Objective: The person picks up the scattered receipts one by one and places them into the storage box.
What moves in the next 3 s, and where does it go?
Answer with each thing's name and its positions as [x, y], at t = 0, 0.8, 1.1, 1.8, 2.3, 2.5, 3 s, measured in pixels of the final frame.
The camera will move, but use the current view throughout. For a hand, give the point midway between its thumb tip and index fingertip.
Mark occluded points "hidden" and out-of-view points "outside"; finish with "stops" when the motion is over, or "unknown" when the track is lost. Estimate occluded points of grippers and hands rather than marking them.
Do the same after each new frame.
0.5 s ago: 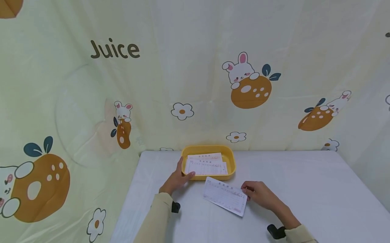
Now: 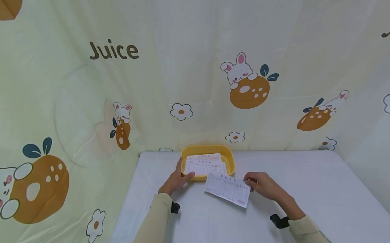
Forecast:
white paper receipt: [227, 190] [223, 150] [219, 143] [212, 149] [205, 169] stops
right hand: [249, 181] [244, 143] [240, 136] [232, 141] [228, 145] [228, 145] [230, 150]

